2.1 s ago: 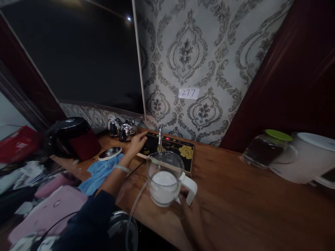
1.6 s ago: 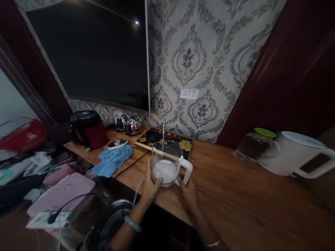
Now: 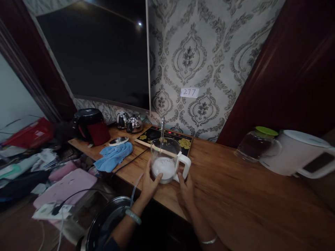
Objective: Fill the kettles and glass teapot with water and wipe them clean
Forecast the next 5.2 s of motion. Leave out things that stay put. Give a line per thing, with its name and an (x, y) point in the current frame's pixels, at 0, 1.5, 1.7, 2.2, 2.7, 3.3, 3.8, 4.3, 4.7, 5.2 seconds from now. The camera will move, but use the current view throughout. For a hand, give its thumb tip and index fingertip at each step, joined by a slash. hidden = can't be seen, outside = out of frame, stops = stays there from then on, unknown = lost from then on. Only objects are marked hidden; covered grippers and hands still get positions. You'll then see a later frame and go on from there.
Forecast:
right hand: (180, 171)/(179, 168) (183, 172)/(186, 163) (198, 163)/(194, 166) (199, 167)/(199, 177) (195, 170)/(196, 179) (198, 175)/(195, 175) (186, 179)/(186, 170) (184, 178)/(182, 173) stops

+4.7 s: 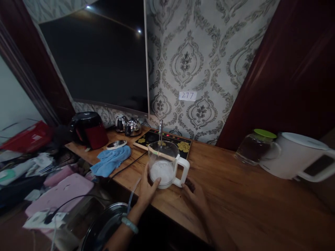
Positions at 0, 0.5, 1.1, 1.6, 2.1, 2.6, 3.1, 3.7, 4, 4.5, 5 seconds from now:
right hand: (182, 183)/(180, 178) (182, 183)/(181, 178) (182, 184)/(181, 178) (187, 181)/(184, 179) (208, 173)/(207, 166) (205, 173)/(205, 186) (201, 177)/(199, 172) (208, 175)/(207, 178) (209, 174)/(209, 185) (211, 174)/(209, 184) (203, 178)/(205, 178)

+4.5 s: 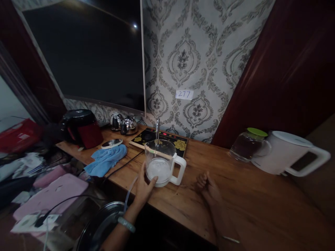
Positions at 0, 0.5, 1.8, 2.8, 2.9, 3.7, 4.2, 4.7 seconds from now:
right hand: (206, 172)/(205, 181) (199, 176)/(201, 176) (210, 172)/(209, 175) (202, 174)/(201, 173) (202, 174)/(200, 175) (199, 176)/(195, 176) (179, 178)/(179, 172) (178, 178)/(178, 172)

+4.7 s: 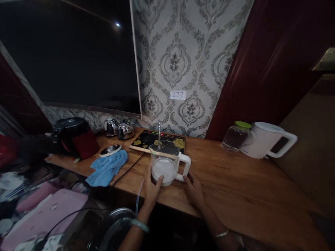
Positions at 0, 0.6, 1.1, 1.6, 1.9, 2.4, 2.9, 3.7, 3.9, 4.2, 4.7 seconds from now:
right hand: (184, 175)/(182, 170) (187, 174)/(185, 168) (208, 157)/(207, 166) (197, 166)/(196, 172) (193, 170)/(194, 180) (192, 173)/(191, 178) (187, 176)/(184, 174) stops

